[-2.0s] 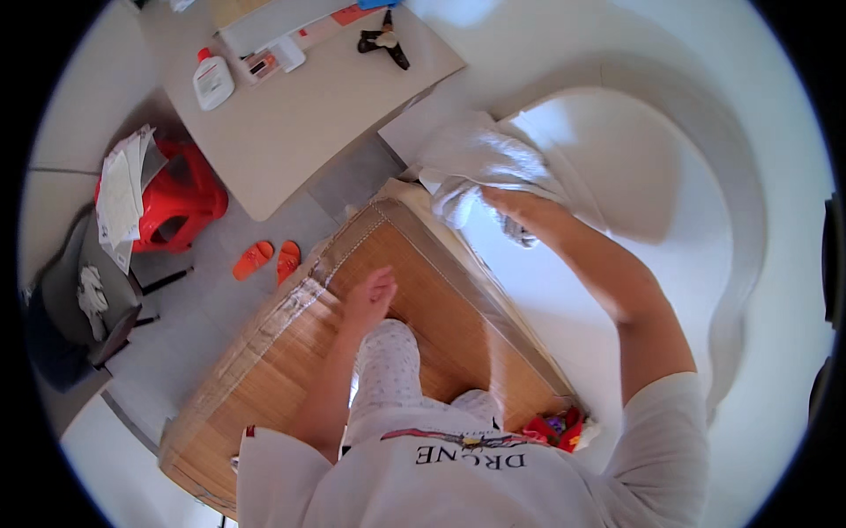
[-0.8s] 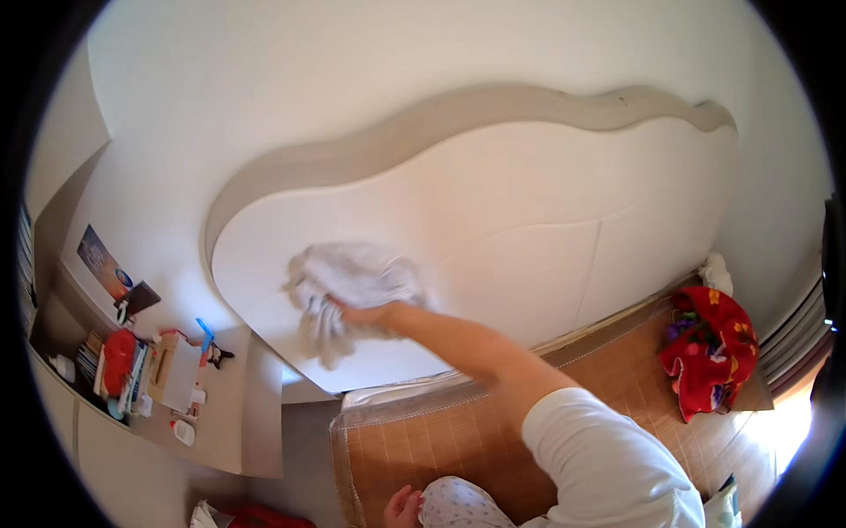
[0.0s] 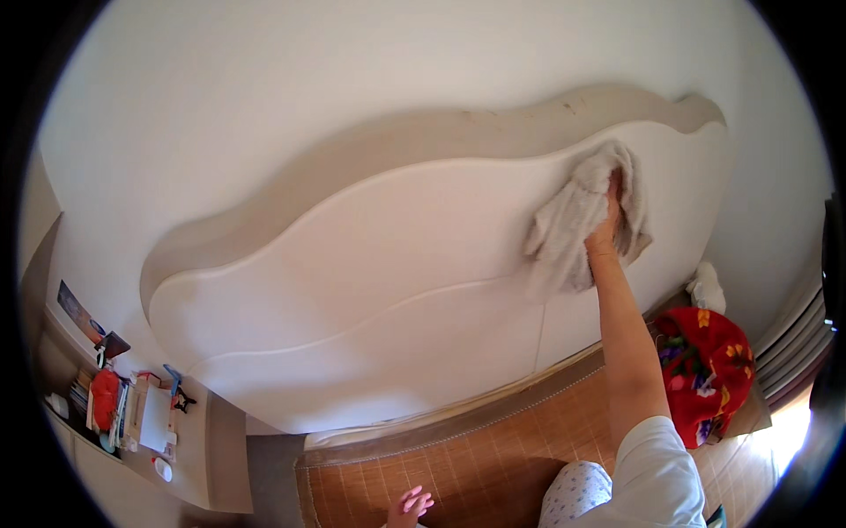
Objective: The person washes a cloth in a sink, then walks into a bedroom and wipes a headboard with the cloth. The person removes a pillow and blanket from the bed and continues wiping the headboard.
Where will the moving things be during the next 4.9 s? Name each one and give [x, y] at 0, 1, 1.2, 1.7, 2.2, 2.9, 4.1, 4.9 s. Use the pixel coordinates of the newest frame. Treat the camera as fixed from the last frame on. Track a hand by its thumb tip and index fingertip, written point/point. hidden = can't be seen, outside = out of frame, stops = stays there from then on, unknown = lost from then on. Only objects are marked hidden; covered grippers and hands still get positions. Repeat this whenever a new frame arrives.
light grey cloth: [584, 218] [410, 259] [508, 235] [482, 230] [415, 263] [493, 268] [341, 275] hidden
left hand: [420, 498]/[420, 486] [252, 298]/[208, 225] [259, 298]/[212, 224] [255, 298]/[211, 227] [260, 294]/[217, 224] [259, 298]/[215, 225] [237, 292]/[202, 241] [202, 390]/[198, 374]
right hand: [568, 195]/[589, 168] [415, 267]/[424, 221] [478, 225]/[495, 195] [457, 233]/[473, 200] [407, 276]/[420, 227] [469, 272]/[480, 236] [317, 306]/[313, 267] unknown

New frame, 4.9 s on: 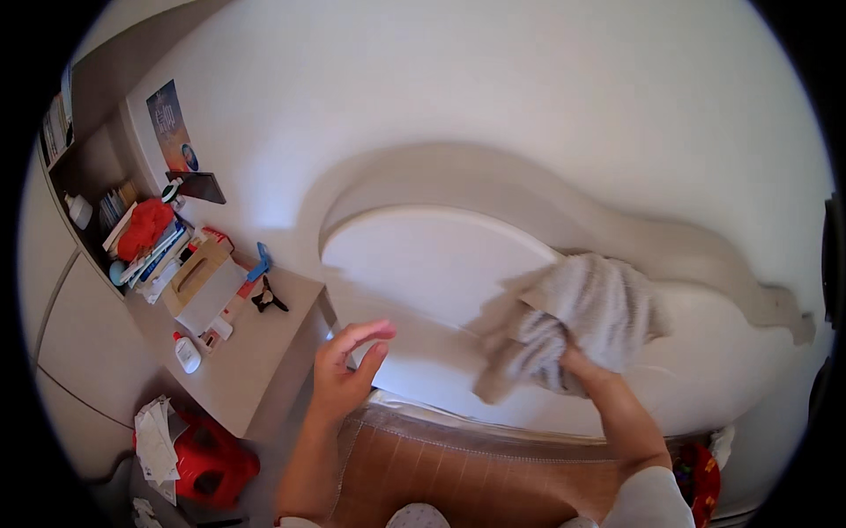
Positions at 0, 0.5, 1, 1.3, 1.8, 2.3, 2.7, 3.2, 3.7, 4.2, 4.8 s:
left hand: [378, 346]/[379, 323] [307, 279]/[310, 254] [652, 239]/[650, 214] [640, 226]/[622, 210] [631, 227]/[606, 205] [649, 219]/[617, 203] [638, 219]/[604, 201] [639, 222]/[609, 205] [645, 238]/[633, 220] [658, 251]/[651, 230] [663, 250]/[656, 229]

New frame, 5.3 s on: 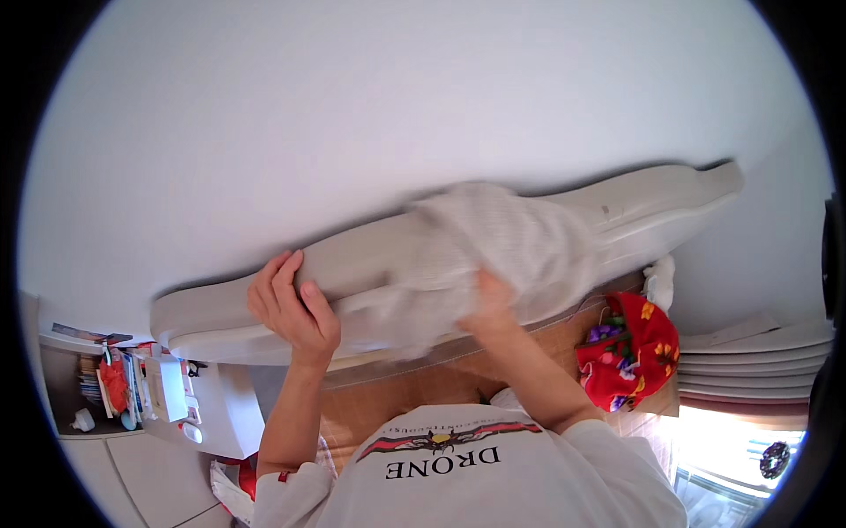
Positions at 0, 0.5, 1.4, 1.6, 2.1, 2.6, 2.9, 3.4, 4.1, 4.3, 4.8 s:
light grey cloth: [486, 257] [555, 248] [372, 374] [264, 349] [264, 342] [417, 251] [386, 275] [439, 258] [453, 261] [512, 323] [552, 413]
left hand: [305, 282]/[295, 255] [298, 282]/[293, 257] [306, 326]/[311, 311] [216, 338]/[217, 323] [275, 317]/[274, 303] [445, 261]/[445, 244] [397, 267]/[397, 238] [451, 253]/[443, 228] [479, 267]/[475, 233] [485, 358]/[469, 249] [557, 464]/[580, 407]
right hand: [487, 254]/[486, 215] [513, 238]/[542, 194] [404, 453]/[369, 444] [392, 442]/[360, 428] [490, 349]/[489, 333] [533, 326]/[532, 314] [578, 301]/[579, 290] [572, 298]/[569, 285] [548, 287]/[548, 276] [583, 268]/[578, 261] [542, 383]/[520, 383]

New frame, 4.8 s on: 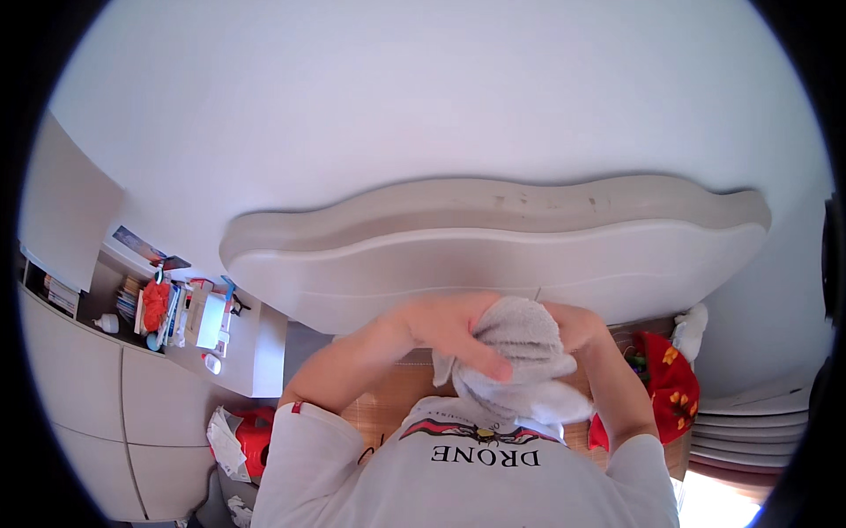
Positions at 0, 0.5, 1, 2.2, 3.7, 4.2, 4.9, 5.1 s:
light grey cloth: [518, 359] [666, 332] [549, 282] [559, 264] [585, 282] [603, 251] [598, 249] [605, 253]
left hand: [500, 380]/[540, 350] [568, 352]/[584, 370] [493, 300]/[494, 289] [511, 272]/[511, 272] [552, 311]/[553, 310] [587, 310]/[582, 309] stops
right hand: [521, 342]/[502, 338] [633, 303]/[625, 278] [593, 223]/[617, 225] [606, 196]/[623, 222] [611, 197]/[633, 198] [590, 207]/[613, 197] [593, 206]/[620, 200] [596, 211]/[621, 201]

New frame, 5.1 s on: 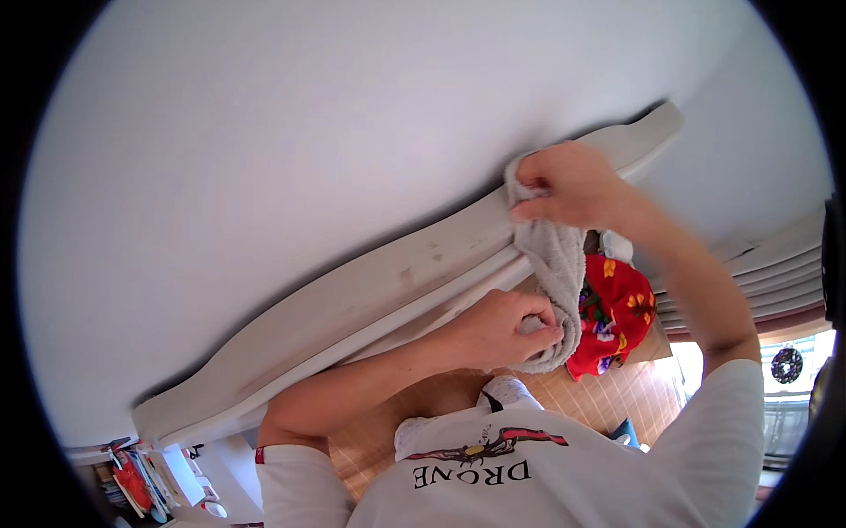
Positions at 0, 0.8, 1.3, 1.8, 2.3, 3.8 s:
right hand: [525, 210]/[554, 187] [533, 207]/[562, 180] [526, 211]/[556, 180] [534, 200]/[564, 172] [530, 205]/[560, 177] [535, 232]/[550, 204]

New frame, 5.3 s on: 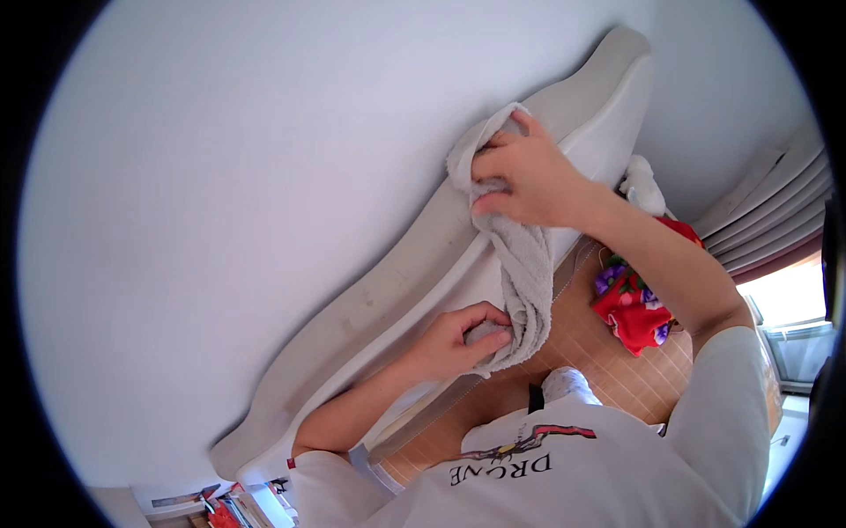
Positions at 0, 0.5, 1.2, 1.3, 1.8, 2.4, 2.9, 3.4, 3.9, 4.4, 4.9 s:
light grey cloth: [518, 251] [502, 261] [508, 267] [513, 264] [501, 268] [503, 275] [512, 260] [496, 263] [494, 258] [505, 246] [490, 317]
left hand: [505, 335]/[507, 327] [509, 339]/[508, 327] [513, 339]/[512, 329] [514, 340]/[511, 331] [513, 337]/[510, 327] [517, 339]/[513, 331] [516, 339]/[513, 330] [520, 338]/[515, 327] [520, 337]/[515, 326] [521, 335]/[514, 325] [514, 373]/[511, 361]
right hand: [476, 213]/[473, 187] [455, 224]/[453, 197] [467, 229]/[477, 206] [474, 223]/[488, 202] [461, 229]/[481, 205] [463, 234]/[479, 217] [485, 212]/[507, 191] [474, 217]/[493, 190] [459, 214]/[481, 181] [468, 194]/[498, 169] [490, 285]/[492, 280]

